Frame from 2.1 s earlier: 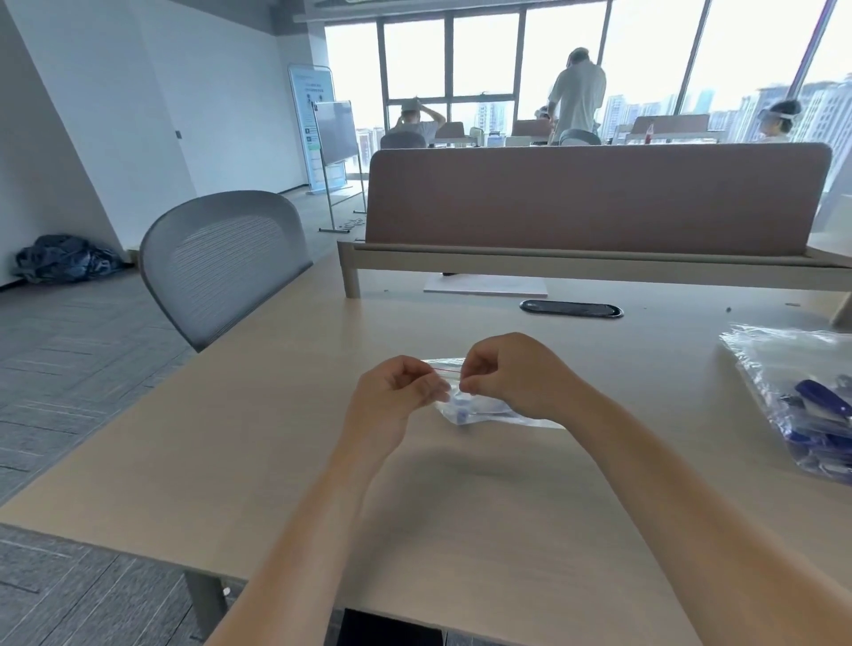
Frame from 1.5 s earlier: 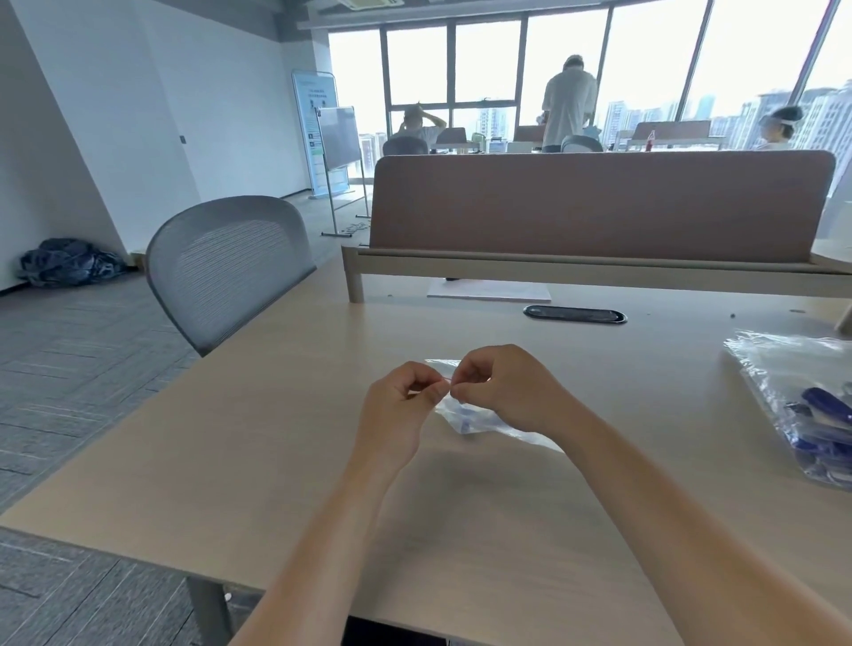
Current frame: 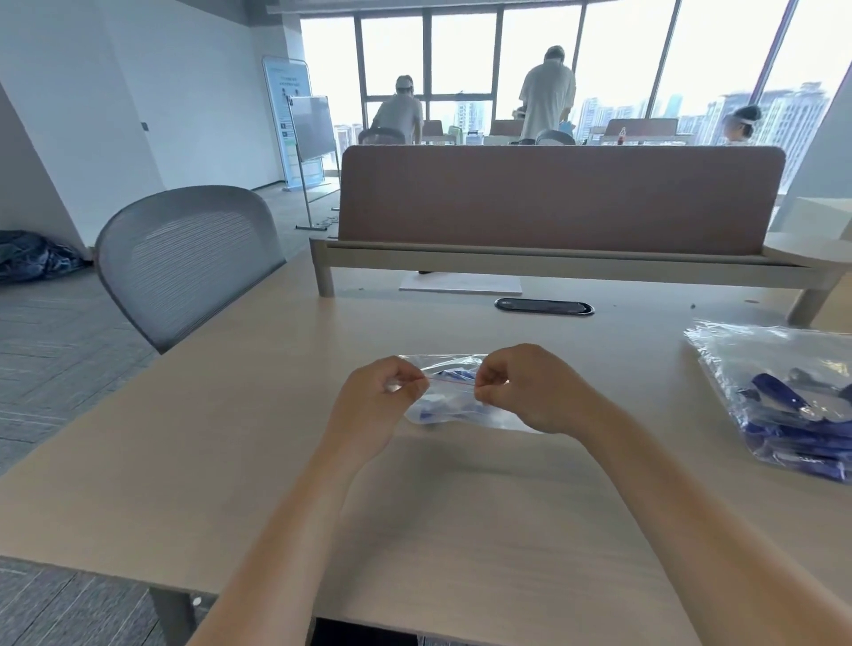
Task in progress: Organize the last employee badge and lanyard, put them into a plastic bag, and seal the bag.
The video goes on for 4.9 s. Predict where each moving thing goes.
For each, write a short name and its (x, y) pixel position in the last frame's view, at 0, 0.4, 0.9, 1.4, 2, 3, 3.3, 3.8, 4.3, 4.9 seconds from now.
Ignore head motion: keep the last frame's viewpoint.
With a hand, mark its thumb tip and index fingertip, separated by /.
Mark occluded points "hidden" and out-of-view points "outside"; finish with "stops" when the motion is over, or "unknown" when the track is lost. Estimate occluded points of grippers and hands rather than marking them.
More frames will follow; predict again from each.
clear zip bag with badge and blue lanyard: (455, 397) (459, 397) (470, 393) (481, 391) (486, 396) (771, 289) outside (809, 398) (832, 369) (785, 398)
left hand: (422, 381)/(424, 379) (447, 385)/(447, 392) (455, 383)/(452, 361) (472, 379)/(475, 386) (448, 369)/(446, 362) (712, 150)/(710, 160) outside/(848, 134) (744, 270)/(746, 282) (761, 292)/(723, 275) (735, 324)/(693, 342)
right hand: (479, 389)/(482, 394) (469, 389)/(469, 394) (507, 387)/(504, 396) (513, 386)/(515, 395) (548, 365)/(547, 375) outside outside outside outside (804, 346)/(816, 386)

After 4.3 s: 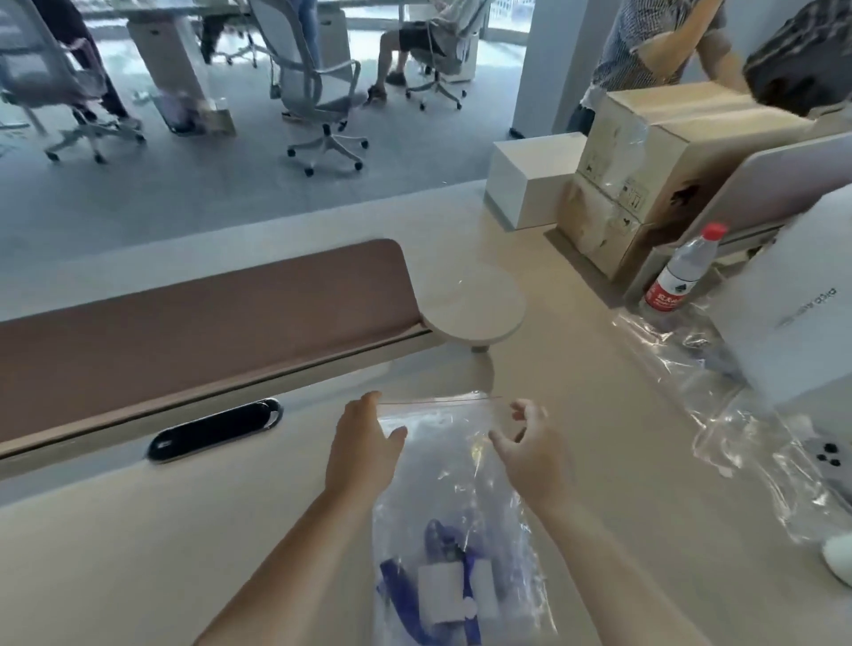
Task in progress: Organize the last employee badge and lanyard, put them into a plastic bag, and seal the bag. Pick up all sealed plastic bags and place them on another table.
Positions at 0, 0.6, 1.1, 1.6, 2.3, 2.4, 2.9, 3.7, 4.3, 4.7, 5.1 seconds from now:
clear zip bag with badge and blue lanyard: (453, 533) (444, 511) (441, 497) (450, 507) (429, 482) (405, 472) hidden hidden hidden hidden hidden
stack of clear zip bags with badges: (455, 526) (445, 504) (443, 492) (451, 500) (431, 461) (405, 454) hidden hidden hidden hidden hidden
left hand: (402, 424)/(374, 391) (406, 419)/(376, 440) (399, 419)/(371, 421) (397, 427)/(395, 426) (370, 411)/(365, 398) (325, 406)/(325, 389) unknown
right hand: (491, 428)/(510, 403) (463, 428)/(481, 450) (476, 399)/(489, 413) (457, 404)/(484, 427) (472, 406)/(480, 390) (458, 395)/(466, 382) unknown

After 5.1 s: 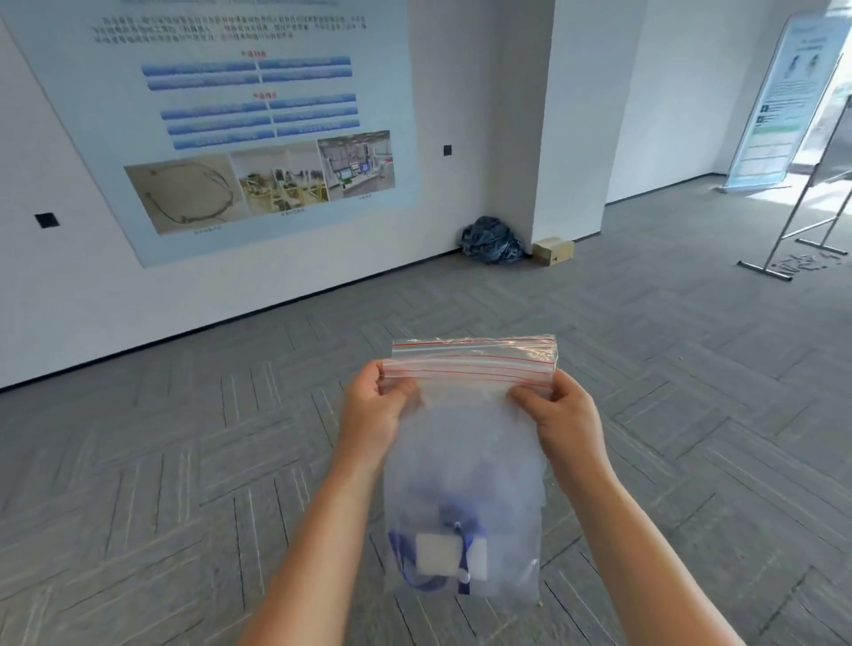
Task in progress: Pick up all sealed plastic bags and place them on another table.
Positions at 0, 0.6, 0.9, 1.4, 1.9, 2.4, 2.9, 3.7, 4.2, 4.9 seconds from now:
clear zip bag with badge and blue lanyard: (466, 480) (586, 301) (626, 270) (726, 234) (841, 210) outside outside outside outside outside
stack of clear zip bags with badges: (469, 464) (588, 294) (630, 264) (732, 229) (847, 206) outside outside outside outside outside
left hand: (413, 383)/(411, 370) (559, 252)/(560, 244) (609, 231)/(610, 227) (723, 200)/(723, 197) (839, 182)/(841, 173) outside outside outside unknown
right hand: (514, 391)/(514, 376) (631, 256)/(631, 250) (674, 238)/(674, 233) (784, 209)/(786, 212) outside outside outside outside outside outside

